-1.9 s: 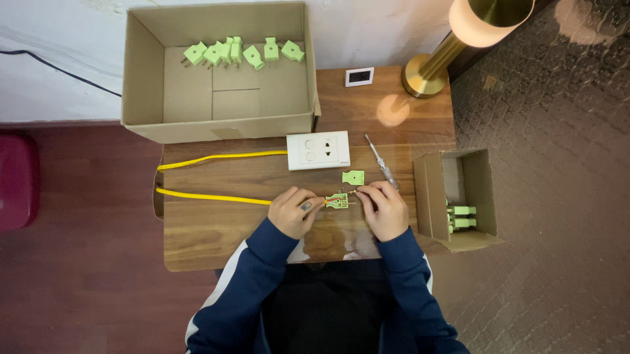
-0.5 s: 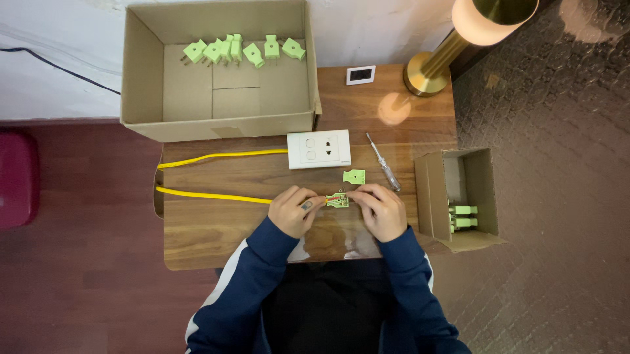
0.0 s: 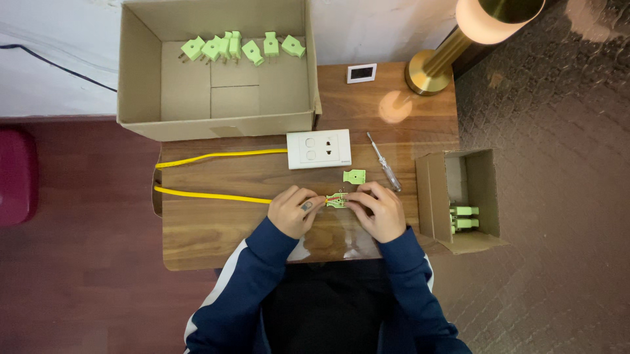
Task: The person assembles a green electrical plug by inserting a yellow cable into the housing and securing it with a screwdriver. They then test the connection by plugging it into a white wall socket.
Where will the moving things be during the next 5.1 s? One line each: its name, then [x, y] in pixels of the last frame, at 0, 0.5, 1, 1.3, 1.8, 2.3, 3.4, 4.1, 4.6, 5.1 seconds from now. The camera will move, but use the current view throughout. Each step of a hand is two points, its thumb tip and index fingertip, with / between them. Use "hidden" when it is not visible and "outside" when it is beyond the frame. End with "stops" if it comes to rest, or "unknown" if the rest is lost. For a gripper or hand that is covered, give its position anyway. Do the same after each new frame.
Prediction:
green plug cover: [354, 176] [354, 176] [354, 176] [352, 177] [360, 179] [360, 180] [339, 199] [338, 200] [338, 202] [338, 205]
left hand: [321, 200]/[321, 201] [322, 200]/[321, 199] [321, 200]/[323, 200] [322, 201]/[322, 201] [322, 201]/[322, 200] [322, 200]/[323, 200] [322, 201]/[322, 201] [323, 200]/[323, 201] [324, 202]/[325, 200] [339, 213]/[336, 201]
right hand: [346, 201]/[347, 198] [345, 203]/[347, 195] [358, 193]/[353, 184] [360, 189]/[353, 175] [364, 188]/[363, 175] [364, 186]/[366, 175] [342, 206]/[343, 192] [341, 207]/[341, 192] [340, 209]/[341, 194] [342, 212]/[343, 201]

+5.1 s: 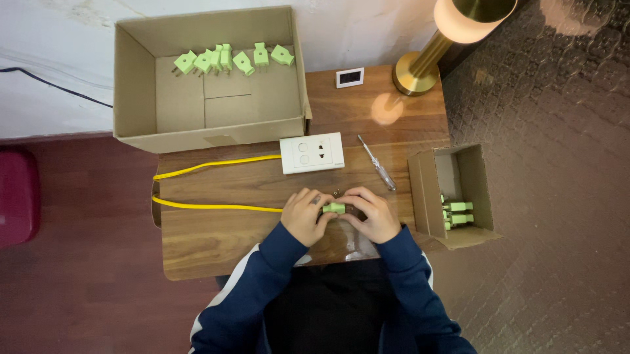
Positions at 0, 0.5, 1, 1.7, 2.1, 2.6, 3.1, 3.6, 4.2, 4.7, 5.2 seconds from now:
left hand: [335, 215]/[332, 203] [337, 206]/[336, 205] [335, 214]/[336, 214] [323, 198]/[330, 195] [318, 195]/[319, 190] [320, 194]/[318, 190] [336, 208]/[336, 206] [337, 209]/[335, 205] [333, 209]/[333, 205] [328, 216]/[336, 209] [333, 212]/[336, 206]

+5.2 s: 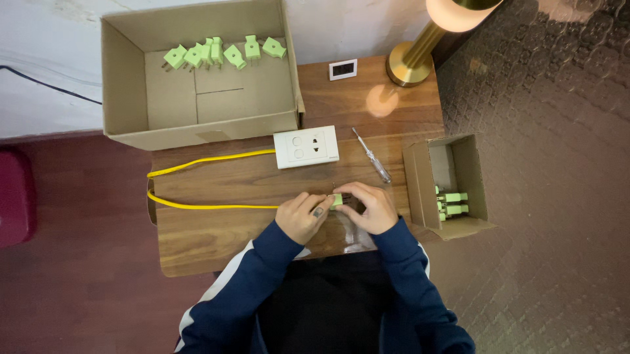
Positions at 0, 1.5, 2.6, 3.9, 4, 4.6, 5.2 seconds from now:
green plug body: [337, 201] [326, 174] [326, 178] [325, 173] stops
green plug cover: [337, 200] [326, 175] [327, 179] [325, 174] stops
clear-handled screwdriver: [371, 155] [371, 155] [371, 155] [370, 164] [370, 170] [349, 190] [350, 190]
small screw: hidden [337, 183] [330, 183] [326, 176] stops
left hand: [328, 206]/[331, 200] [324, 185]/[321, 176] [328, 188]/[324, 178] [323, 184]/[320, 174] stops
right hand: [333, 207]/[334, 192] [338, 182]/[339, 183] [328, 180]/[336, 179] [370, 173]/[377, 171] [372, 177]/[377, 174] [354, 199]/[353, 196] [352, 196]/[354, 193]

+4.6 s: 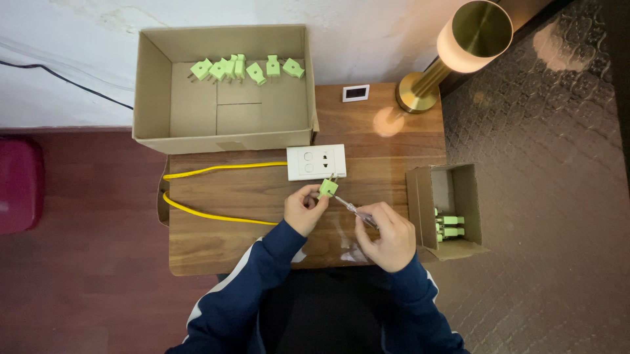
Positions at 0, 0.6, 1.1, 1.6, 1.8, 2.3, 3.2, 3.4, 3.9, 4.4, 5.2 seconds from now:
right hand: [358, 218]/[358, 215] [356, 215]/[358, 212] [360, 219]/[366, 210] [357, 214]/[360, 205] [359, 218]/[356, 205] [353, 215]/[355, 199] [359, 218]/[353, 204] [359, 215]/[356, 208] [357, 215]/[356, 206] [356, 210]/[356, 205] [360, 208]/[358, 198]

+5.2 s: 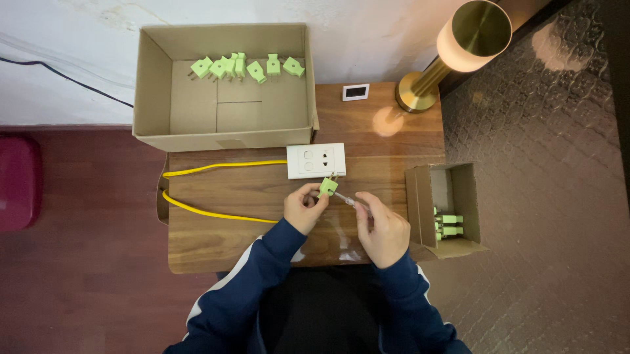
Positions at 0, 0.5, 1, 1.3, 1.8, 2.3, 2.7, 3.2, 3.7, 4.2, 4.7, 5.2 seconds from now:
right hand: [359, 206]/[357, 196] [361, 213]/[357, 204] [362, 208]/[363, 206] [357, 213]/[358, 205] [355, 210]/[356, 209] [352, 207]/[358, 210] [358, 212]/[360, 203] [357, 214]/[356, 208] [351, 213]/[353, 209] [352, 207]/[358, 208] [355, 204]/[362, 210] [352, 211]/[354, 206]

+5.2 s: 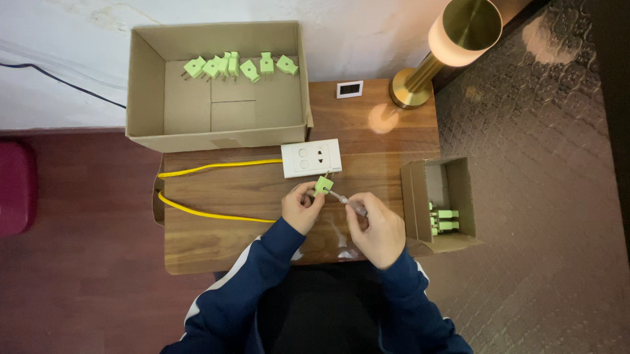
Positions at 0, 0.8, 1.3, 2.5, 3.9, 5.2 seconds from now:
green plug body: [324, 185] [325, 186] [326, 186] [323, 187] [325, 186] [322, 154]
green plug cover: [324, 186] [325, 187] [326, 187] [323, 188] [325, 187] [322, 155]
yellow cable: [216, 216] [216, 216] [216, 216] [215, 216] [226, 207] [239, 174]
clear-handled screwdriver: [348, 202] [346, 201] [347, 202] [370, 172] stops
left hand: [320, 194]/[318, 186] [322, 195]/[319, 185] [322, 194]/[320, 184] [322, 195]/[318, 185] [327, 210]/[329, 206] [309, 167]/[296, 154]
right hand: [347, 208]/[349, 203] [349, 205]/[352, 204] [353, 206]/[355, 206] [371, 183]/[379, 186] [330, 183]/[322, 178] [311, 161]/[321, 149]

